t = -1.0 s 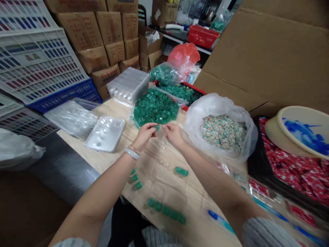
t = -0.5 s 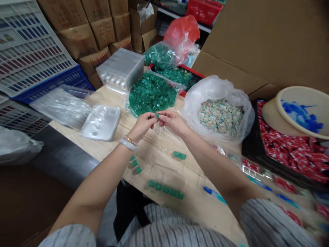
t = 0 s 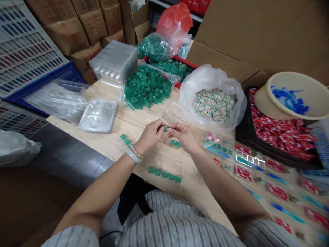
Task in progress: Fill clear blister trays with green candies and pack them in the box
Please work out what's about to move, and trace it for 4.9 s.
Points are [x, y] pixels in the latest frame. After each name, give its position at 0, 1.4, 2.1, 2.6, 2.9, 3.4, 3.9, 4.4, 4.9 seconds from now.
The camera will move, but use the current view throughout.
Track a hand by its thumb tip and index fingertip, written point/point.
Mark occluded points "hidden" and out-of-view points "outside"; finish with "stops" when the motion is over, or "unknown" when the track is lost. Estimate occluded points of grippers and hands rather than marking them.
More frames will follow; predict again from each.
green candy: [166, 128] [164, 132] [162, 142] stops
green candy: hidden hidden [142, 105] [155, 136] [156, 136] [153, 140] [153, 140] [154, 140] [158, 138]
left hand: [164, 128]/[167, 127] [165, 132]/[165, 136] [140, 107]/[143, 107] [156, 137]/[157, 136] [156, 137]/[157, 136] [148, 143]/[154, 140] [148, 142]/[154, 138] [150, 143]/[154, 145] [157, 136]/[156, 142]
right hand: [166, 129]/[166, 128] [166, 131]/[164, 130] [158, 142]/[158, 142] [157, 138]/[154, 134] [156, 141]/[153, 134] [152, 143]/[155, 141] [154, 141]/[152, 138] [154, 141]/[155, 138] [158, 141]/[157, 136]

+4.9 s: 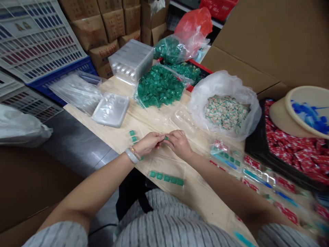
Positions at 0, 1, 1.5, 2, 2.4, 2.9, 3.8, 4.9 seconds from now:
clear blister tray with green candies: [132, 137] [132, 137] [125, 148] [159, 133] [162, 141] [164, 149] [182, 143] [233, 179]
clear blister tray with green candies: [167, 174] [157, 173] [162, 173] [198, 184] [184, 167] [202, 190] [227, 175] hidden
clear blister tray with green candies: [175, 141] [175, 141] [175, 141] [175, 141] [175, 141] [175, 141] [175, 141] [289, 215]
left hand: [165, 136]/[164, 142] [124, 150]/[110, 137] [117, 172]/[117, 165] [166, 154]/[165, 147] [169, 148]/[167, 147] [171, 155]/[174, 154] [197, 157]/[201, 156] [277, 203]/[278, 203]
right hand: [165, 141]/[165, 136] [154, 199]/[155, 173] [169, 195]/[162, 176] [223, 185]/[218, 175] [195, 162]/[193, 156] [223, 194]/[221, 176] [243, 197]/[253, 185] [325, 240]/[317, 227]

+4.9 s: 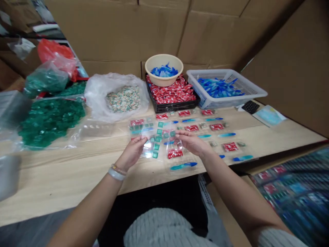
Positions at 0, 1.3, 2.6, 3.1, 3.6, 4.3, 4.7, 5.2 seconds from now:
clear blister tray with green candies: [154, 140] [160, 130] [180, 162] [179, 160] [177, 164] [176, 167] stops
left hand: [148, 138]/[150, 137] [155, 132]/[154, 129] [176, 174]/[173, 156] [174, 174]/[168, 153] [174, 175]/[167, 154] [158, 160]/[150, 144] [38, 163]/[46, 168] [51, 166]/[54, 158]
right hand: [177, 135]/[174, 131] [186, 142]/[176, 138] [186, 172]/[182, 158] [188, 169]/[184, 151] [182, 174]/[176, 162] [165, 162]/[159, 149] [97, 147]/[100, 148] [81, 160]/[80, 158]

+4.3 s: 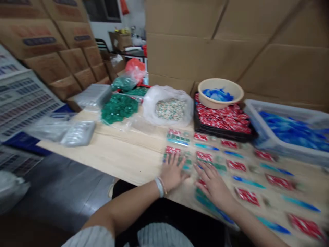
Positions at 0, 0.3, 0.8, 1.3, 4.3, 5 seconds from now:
clear blister tray with green candies: [177, 159] [177, 159] [177, 159] [172, 154] [184, 129] [183, 130]
blister pack with red packet and blue stick: [175, 154] [175, 154] [175, 154] [172, 152] [184, 127] [182, 129]
left hand: [187, 176]/[183, 157] [108, 133]/[109, 138] [112, 138]/[114, 133] [168, 148]/[165, 149] [177, 121]/[176, 121] [141, 133]/[145, 131]
right hand: [194, 182]/[192, 166] [143, 138]/[143, 140] [128, 143]/[127, 140] [178, 163]/[183, 158] [195, 127]/[202, 127] [163, 169]/[164, 161]

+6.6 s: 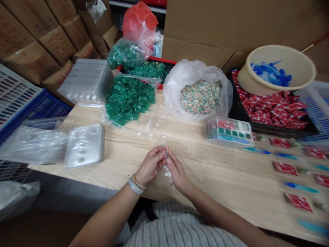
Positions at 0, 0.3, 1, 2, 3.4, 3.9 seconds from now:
clear plastic blister tray: [166, 161] [166, 162] [165, 172] [134, 164] stops
left hand: [166, 152]/[165, 152] [167, 152]/[166, 152] [169, 160]/[166, 161] [137, 110]/[139, 110] [162, 154]/[161, 150] [161, 152]/[161, 150]
right hand: [167, 160]/[165, 145] [167, 160]/[164, 146] [179, 160]/[174, 148] [157, 115]/[153, 115] [162, 145]/[163, 146] [166, 146]/[163, 145]

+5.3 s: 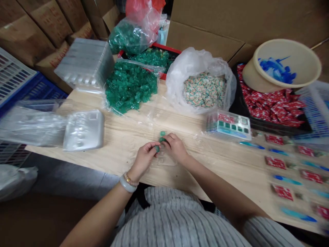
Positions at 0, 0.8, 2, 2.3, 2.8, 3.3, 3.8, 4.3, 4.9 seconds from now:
green candy: [157, 148] [156, 150] [158, 148] [163, 147] stops
green candy: hidden hidden [168, 151] [169, 151] [168, 153] [161, 154] stops
left hand: [159, 148]/[160, 144] [156, 151]/[160, 146] [155, 151]/[163, 145] [163, 150]/[167, 145] [163, 151]/[166, 150] [160, 151]/[167, 149] [159, 157]/[164, 153] stops
right hand: [163, 142]/[161, 139] [170, 140]/[164, 138] [171, 151]/[167, 149] [172, 152]/[171, 148] [171, 156]/[170, 153] [163, 158]/[159, 156] [165, 158]/[160, 153] [165, 158]/[162, 154] [165, 159]/[163, 157]

